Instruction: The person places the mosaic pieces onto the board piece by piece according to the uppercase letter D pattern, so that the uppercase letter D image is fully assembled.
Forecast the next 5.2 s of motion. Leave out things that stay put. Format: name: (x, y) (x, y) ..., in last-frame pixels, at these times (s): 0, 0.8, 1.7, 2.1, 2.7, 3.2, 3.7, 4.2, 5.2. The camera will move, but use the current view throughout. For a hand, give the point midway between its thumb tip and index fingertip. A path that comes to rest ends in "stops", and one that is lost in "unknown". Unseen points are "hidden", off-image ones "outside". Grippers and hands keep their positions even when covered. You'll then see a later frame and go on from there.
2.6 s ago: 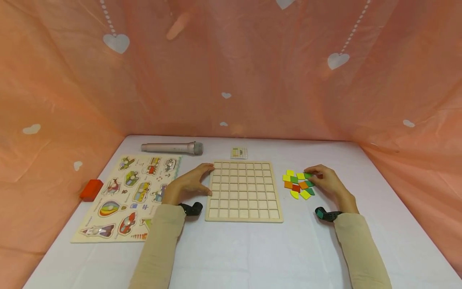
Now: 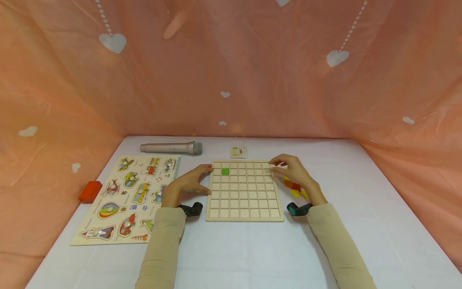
light green square tile: hidden (293, 176) (242, 166) (233, 171) stops
yellow square tile: (289, 170) (289, 170) (289, 170) (289, 170) (289, 170) (289, 170) (285, 166) (246, 169) (242, 171)
right hand: (268, 166) (292, 176) (239, 166) (231, 171) (235, 168) (281, 164) (280, 166) (243, 169) (266, 167)

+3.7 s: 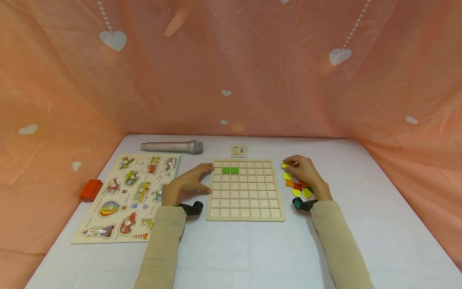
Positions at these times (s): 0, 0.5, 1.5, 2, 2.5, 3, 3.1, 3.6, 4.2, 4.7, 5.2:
yellow square tile: (286, 165) (247, 168) (243, 170) stops
dark green quarter-circle tile: (311, 182) (311, 182) (311, 182) (311, 182) (310, 180) (298, 166) (286, 164) (253, 173) (251, 178) stops
right hand: (281, 165) (244, 168) (267, 166) (307, 180) (307, 180) (293, 168) (282, 165) (249, 174) (248, 178) (277, 176) (292, 185)

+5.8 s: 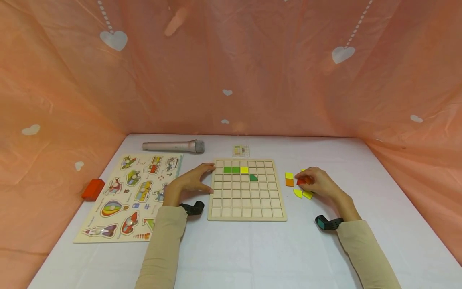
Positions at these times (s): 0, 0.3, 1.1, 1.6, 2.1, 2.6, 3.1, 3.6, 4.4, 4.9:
red square tile: (302, 181) (287, 173) (253, 185) stops
dark green quarter-circle tile: (312, 190) (312, 190) (312, 190) (312, 190) (312, 190) (312, 190) (312, 190) (312, 188) (281, 185) (256, 191)
right hand: (295, 182) (282, 173) (249, 187) (251, 188) (286, 171) (306, 178) (310, 189) (310, 189) (277, 187) (251, 194)

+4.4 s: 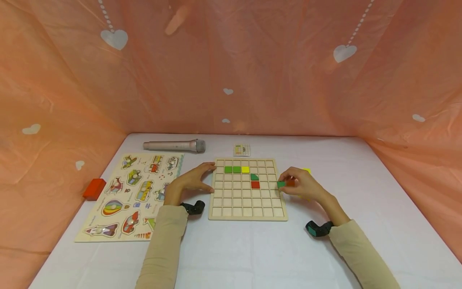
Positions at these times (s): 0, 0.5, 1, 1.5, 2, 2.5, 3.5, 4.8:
dark green quarter-circle tile: (282, 185) (257, 191) stops
yellow quarter-circle tile: (300, 192) (300, 192) (300, 192) (300, 192) (300, 192) (300, 192) (292, 187) (246, 201)
right hand: (278, 186) (252, 193) (252, 193) (271, 177) (297, 172) (300, 177) (289, 188) (243, 203)

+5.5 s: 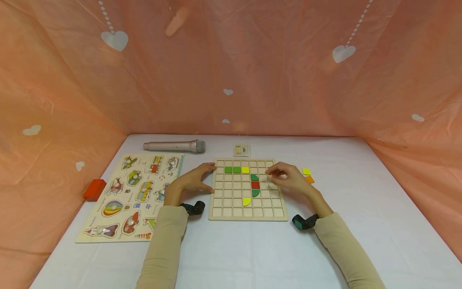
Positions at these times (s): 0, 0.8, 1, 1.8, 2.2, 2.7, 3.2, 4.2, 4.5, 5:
orange square tile: (290, 182) (290, 181) (290, 183) (261, 184) (241, 195) (236, 202) stops
right hand: (265, 177) (288, 181) (287, 183) (256, 185) (236, 197) (232, 204) (249, 182) (302, 175) (307, 180) (302, 180)

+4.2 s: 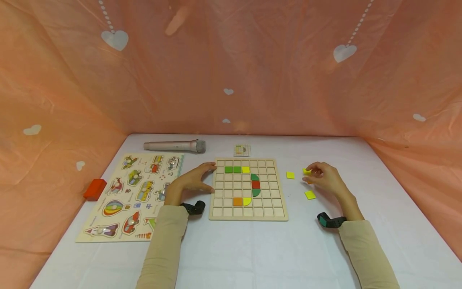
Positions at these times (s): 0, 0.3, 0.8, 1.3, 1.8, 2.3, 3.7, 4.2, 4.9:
orange square tile: (310, 179) (310, 179) (307, 178) (264, 179) (229, 198) stops
yellow square tile: (290, 175) (290, 175) (290, 175) (290, 175) (290, 175) (290, 175) (290, 174) (279, 167) (233, 184)
right hand: (303, 175) (307, 180) (303, 180) (261, 181) (225, 200) (224, 205) (285, 174) (275, 167) (229, 184)

